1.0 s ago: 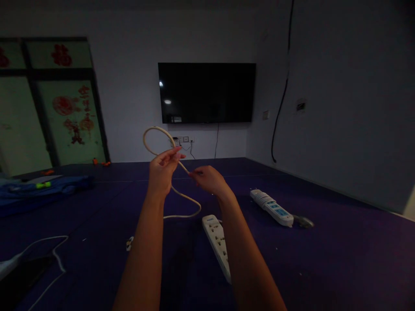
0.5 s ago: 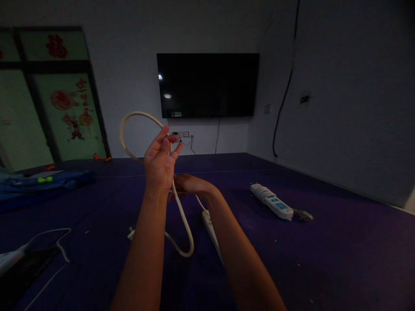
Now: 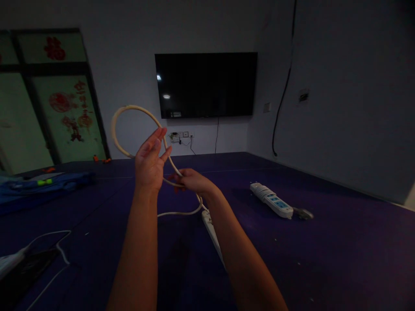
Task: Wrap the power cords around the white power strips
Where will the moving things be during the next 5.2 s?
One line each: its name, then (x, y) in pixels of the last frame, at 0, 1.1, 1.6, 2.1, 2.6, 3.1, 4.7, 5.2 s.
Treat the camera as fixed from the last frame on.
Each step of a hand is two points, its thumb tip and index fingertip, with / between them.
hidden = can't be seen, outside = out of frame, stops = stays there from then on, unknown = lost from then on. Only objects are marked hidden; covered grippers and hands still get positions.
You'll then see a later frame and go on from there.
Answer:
left hand: (162, 141)/(165, 132) (204, 178)/(202, 184) (207, 162)/(209, 167) (203, 160)/(199, 162) (202, 164)/(197, 163) (199, 164)/(204, 172) (165, 153)/(163, 171) (168, 150)/(167, 169)
right hand: (173, 180)/(165, 181) (239, 146)/(228, 146) (235, 139)/(214, 139) (231, 140)/(222, 139) (229, 138)/(223, 140) (223, 141)/(224, 139) unknown

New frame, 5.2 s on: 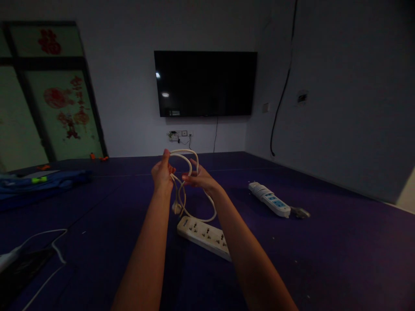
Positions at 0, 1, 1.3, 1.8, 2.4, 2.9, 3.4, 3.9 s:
off-white power strip with cream cord: (206, 236) (205, 239) (205, 239) (207, 239) (205, 239) (206, 239) (206, 239) (213, 243)
left hand: (168, 149)/(165, 168) (184, 153)/(184, 167) (191, 159)/(185, 167) (190, 157)/(180, 168) (193, 153)/(182, 171) (176, 146)/(169, 164) (172, 145)/(169, 163) (175, 147)/(176, 161)
right hand: (182, 177)/(188, 161) (215, 154)/(215, 157) (213, 154)/(214, 157) (203, 156)/(207, 157) (209, 157)/(209, 158) (201, 179)/(205, 184) (196, 155)/(199, 167) (202, 157)/(194, 162)

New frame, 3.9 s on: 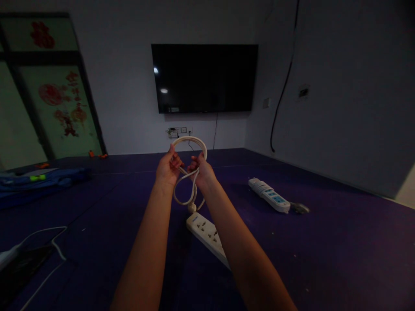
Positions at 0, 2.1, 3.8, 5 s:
left hand: (174, 143)/(175, 158) (160, 157)/(156, 156) (178, 154)/(187, 168) (182, 162)/(185, 168)
right hand: (201, 153)/(193, 159) (192, 163)/(193, 162) (201, 150)/(182, 162) (198, 162)/(198, 152)

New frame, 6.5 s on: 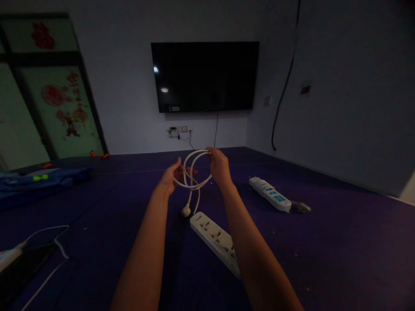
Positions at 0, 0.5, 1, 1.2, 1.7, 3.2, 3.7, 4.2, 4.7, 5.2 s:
off-white power strip with cream cord: (215, 241) (215, 241) (213, 240) (213, 240) (212, 240) (219, 240) (213, 249) (214, 251) (214, 250) (216, 247)
left hand: (180, 159)/(189, 168) (179, 154)/(189, 165) (175, 148)/(185, 160) (170, 150)/(188, 157) (183, 163)/(189, 154) (193, 172)/(199, 169) (211, 198)/(208, 166) (210, 207)/(213, 182) (199, 198)/(203, 177) (195, 189)/(199, 167)
right hand: (212, 159)/(202, 152) (199, 157)/(189, 156) (188, 164)/(175, 158) (187, 164)/(174, 156) (183, 166)/(176, 157) (208, 151)/(200, 146) (217, 151)/(215, 147) (240, 150)/(239, 145) (242, 155)/(240, 148) (224, 152)/(224, 144)

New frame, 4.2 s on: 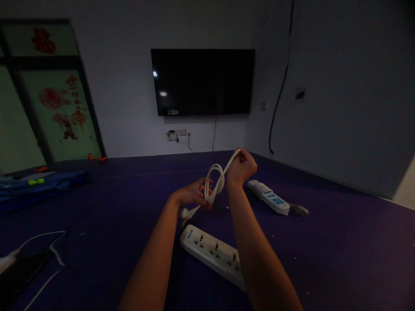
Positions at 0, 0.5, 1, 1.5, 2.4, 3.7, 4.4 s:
off-white power strip with cream cord: (214, 255) (213, 255) (215, 252) (216, 253) (213, 243) (216, 236) (175, 244)
left hand: (210, 211)/(212, 185) (198, 202)/(203, 180) (194, 193)/(198, 170) (196, 197)/(204, 174) (181, 204)/(187, 204) (195, 253)/(205, 232) (193, 241)/(179, 229)
right hand: (239, 153)/(237, 149) (240, 159)/(238, 152) (223, 155)/(223, 148) (218, 158)/(226, 151) (213, 171)/(226, 178) (232, 269)/(212, 218) outside/(173, 272)

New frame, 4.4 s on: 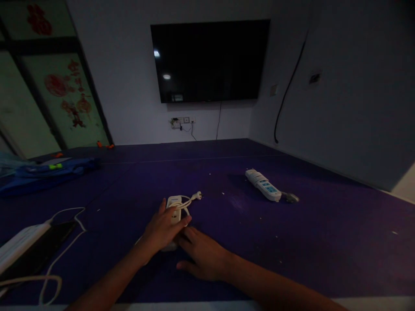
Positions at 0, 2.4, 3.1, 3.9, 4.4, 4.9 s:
off-white power strip with cream cord: (172, 219) hidden (124, 188) stops
white power strip with blue sockets: (263, 185) (263, 185) (260, 183) (257, 177) (185, 192) (180, 201)
right hand: (178, 274)/(171, 240) (205, 210)/(203, 212) (259, 190)/(271, 185) (258, 185)/(269, 182) (195, 203)/(199, 193) (184, 216)/(191, 197)

